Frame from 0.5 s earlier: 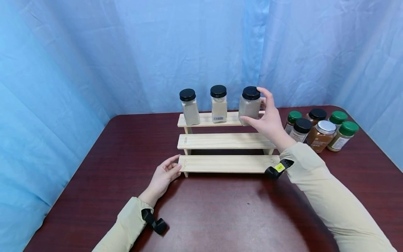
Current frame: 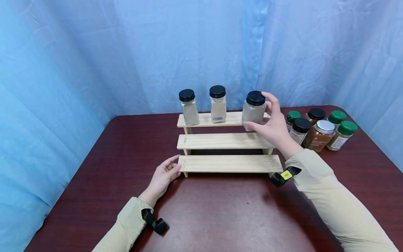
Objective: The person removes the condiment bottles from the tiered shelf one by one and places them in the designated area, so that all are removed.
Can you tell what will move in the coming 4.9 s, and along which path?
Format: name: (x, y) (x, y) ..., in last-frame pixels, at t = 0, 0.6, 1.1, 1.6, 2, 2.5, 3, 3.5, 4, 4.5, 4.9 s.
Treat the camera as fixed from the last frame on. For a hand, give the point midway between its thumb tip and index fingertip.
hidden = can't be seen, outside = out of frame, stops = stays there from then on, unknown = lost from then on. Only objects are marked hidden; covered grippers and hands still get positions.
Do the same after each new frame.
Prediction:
black-lidded jar of gray powder: (254, 111) (266, 124) (281, 139) (294, 152) (305, 154) stops
right hand: (257, 108) (272, 123) (288, 139) (302, 150) (309, 152) (308, 151) (310, 151) (310, 151) (310, 151) (313, 136) (305, 129)

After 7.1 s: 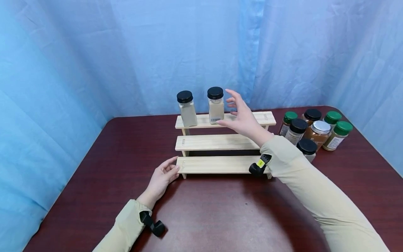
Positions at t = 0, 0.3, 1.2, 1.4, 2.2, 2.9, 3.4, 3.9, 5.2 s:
black-lidded jar of cream powder with barcode: (216, 106) (216, 106) (216, 106) (216, 106) (224, 118) (235, 135) (250, 143) (273, 151) (343, 143)
right hand: (224, 106) (219, 106) (217, 103) (217, 104) (226, 114) (239, 133) (255, 143) (278, 150) (351, 142)

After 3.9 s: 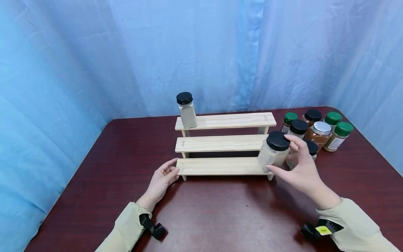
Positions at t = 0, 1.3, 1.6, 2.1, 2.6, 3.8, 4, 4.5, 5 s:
black-lidded jar of cream powder with barcode: (273, 152) (344, 144) (337, 149) (327, 154) stops
right hand: (278, 152) (352, 143) (343, 147) (331, 149) (331, 148) (337, 150) (341, 147) (353, 127) (303, 122)

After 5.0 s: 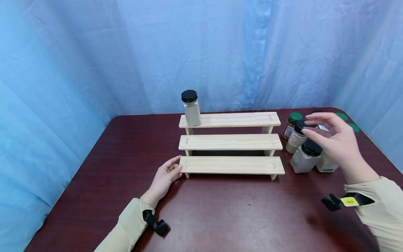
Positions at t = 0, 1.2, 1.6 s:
right hand: (308, 123) (212, 109) unknown

